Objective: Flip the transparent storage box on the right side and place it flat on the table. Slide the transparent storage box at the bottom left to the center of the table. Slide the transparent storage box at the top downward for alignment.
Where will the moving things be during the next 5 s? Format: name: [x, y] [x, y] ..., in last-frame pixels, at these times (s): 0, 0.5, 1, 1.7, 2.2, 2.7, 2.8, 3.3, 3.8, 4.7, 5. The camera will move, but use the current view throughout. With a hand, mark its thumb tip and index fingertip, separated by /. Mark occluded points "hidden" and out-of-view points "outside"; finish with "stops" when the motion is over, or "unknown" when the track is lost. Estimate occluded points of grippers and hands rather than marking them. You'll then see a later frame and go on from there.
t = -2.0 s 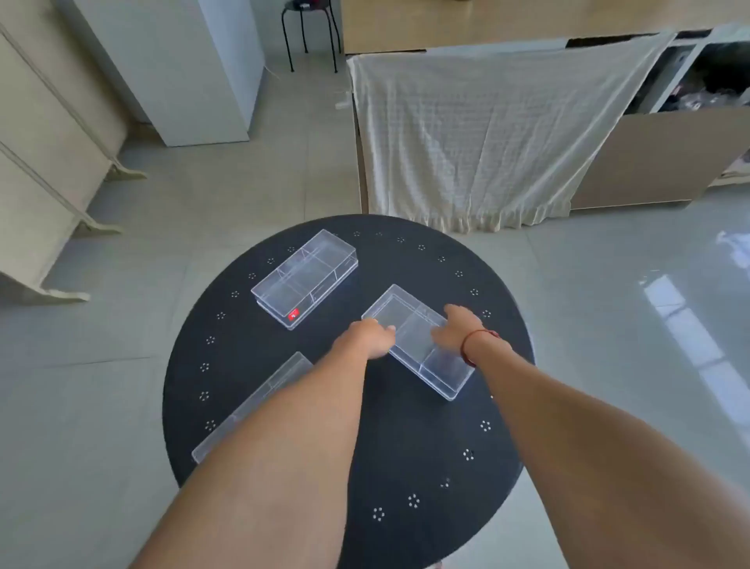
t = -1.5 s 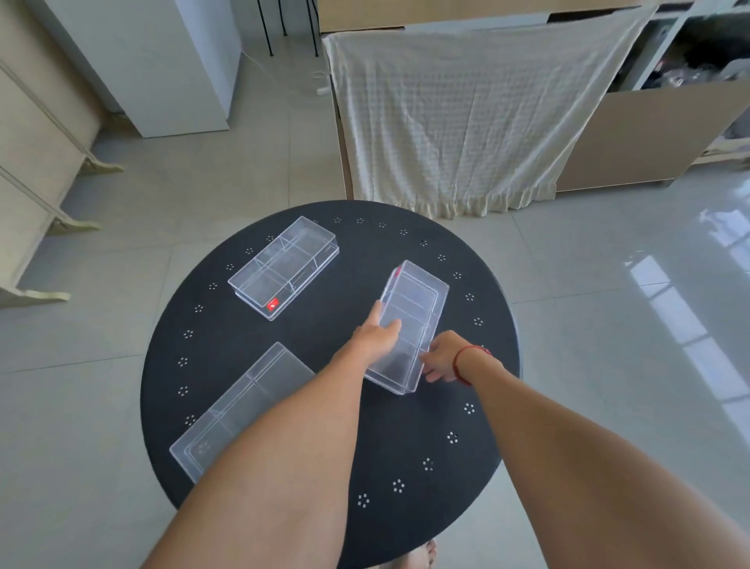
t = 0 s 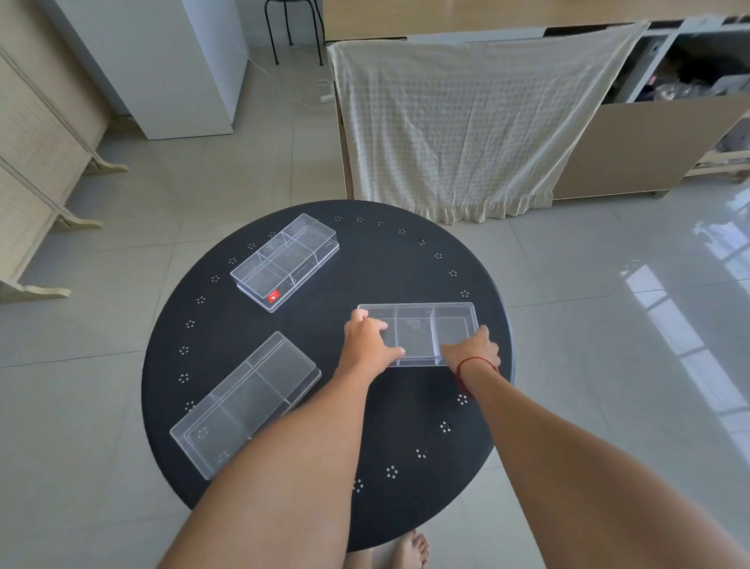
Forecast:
clear plastic compartment box: [417, 333] [438, 330] stops
clear plastic compartment box: [246, 404] [246, 404] [247, 405] [257, 366] [272, 369] [290, 375] [291, 375] [291, 367] [291, 353] stops
clear plastic compartment box: [285, 262] [285, 262] [285, 262] [285, 262] [285, 262] [285, 262] [285, 262] [285, 262] [285, 262] [291, 263] [296, 279]
left hand: [404, 348]/[384, 324] [372, 331]/[360, 312] [213, 385]/[170, 396] [227, 340]/[207, 348] [236, 356]/[228, 365] [272, 387]/[248, 365] [273, 393]/[249, 367] [272, 392]/[266, 356] [269, 306]/[252, 297] [271, 265]/[232, 249] [268, 266]/[238, 262]
right hand: [447, 348]/[477, 332] [425, 329]/[428, 304] [263, 371]/[295, 345] [280, 306]/[308, 312] [314, 334]/[315, 349] [332, 363]/[329, 342] [326, 369]/[330, 345] [318, 379]/[325, 354] [311, 311]/[323, 284] [312, 251]/[343, 248] [318, 255]/[352, 265]

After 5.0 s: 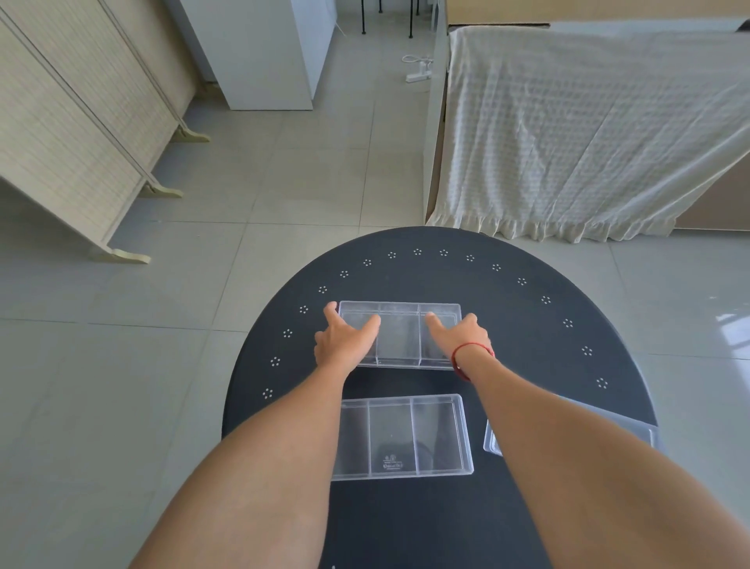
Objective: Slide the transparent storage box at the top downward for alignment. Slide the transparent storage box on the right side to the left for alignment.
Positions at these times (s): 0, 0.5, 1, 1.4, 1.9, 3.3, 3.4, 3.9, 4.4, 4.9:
clear plastic compartment box: [571, 432] [571, 432] [571, 432] [571, 432] [571, 432] [571, 432] [571, 432] [538, 381] [394, 332] [396, 337]
clear plastic compartment box: [398, 334] [403, 339] [408, 354] [400, 347] [393, 294] [397, 249] stops
left hand: [373, 320]/[335, 303] [366, 307]/[332, 297] [371, 346]/[367, 344] [377, 350]/[363, 326] [387, 308]/[365, 277] [490, 332]/[469, 314] [531, 374]/[504, 344] [527, 375]/[489, 349] [374, 324]/[348, 308] [393, 344]/[357, 316]
right hand: [430, 314]/[463, 323] [448, 302]/[474, 309] [453, 351]/[446, 359] [427, 357]/[438, 328] [407, 315]/[415, 280] [523, 342]/[544, 327] [570, 384]/[595, 367] [581, 396]/[625, 370] [420, 334]/[444, 315] [420, 345]/[447, 326]

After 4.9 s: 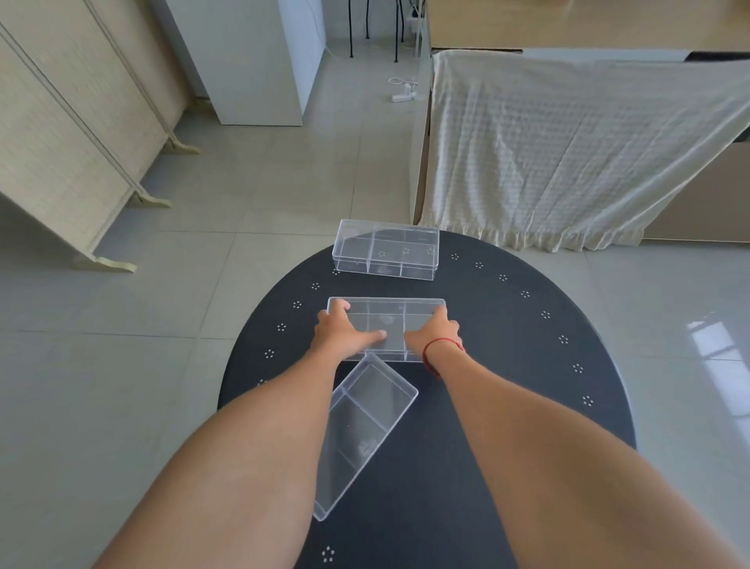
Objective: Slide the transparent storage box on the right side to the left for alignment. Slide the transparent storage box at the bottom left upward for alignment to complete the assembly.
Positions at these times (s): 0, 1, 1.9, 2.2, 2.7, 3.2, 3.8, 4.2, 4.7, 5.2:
clear plastic compartment box: [387, 327] [384, 296] [386, 293] [386, 293] [385, 289] stops
clear plastic compartment box: [350, 434] [350, 434] [350, 434] [350, 434] [350, 434] [351, 436] [384, 403] [381, 357] [384, 342] [383, 339]
left hand: [384, 332]/[350, 308] [378, 308]/[354, 280] [362, 282]/[346, 255] [363, 280]/[346, 253] [350, 293]/[328, 268] [335, 431]/[333, 435] [375, 424]/[356, 381] [382, 376]/[353, 335] [385, 357]/[360, 323] [348, 309]/[321, 289]
right hand: [410, 332]/[434, 316] [397, 312]/[409, 290] [409, 289]/[430, 257] [408, 287]/[426, 263] [404, 295]/[417, 274] [371, 452]/[373, 412] [403, 430]/[414, 397] [395, 378]/[406, 341] [398, 358]/[410, 324] [415, 318]/[435, 306]

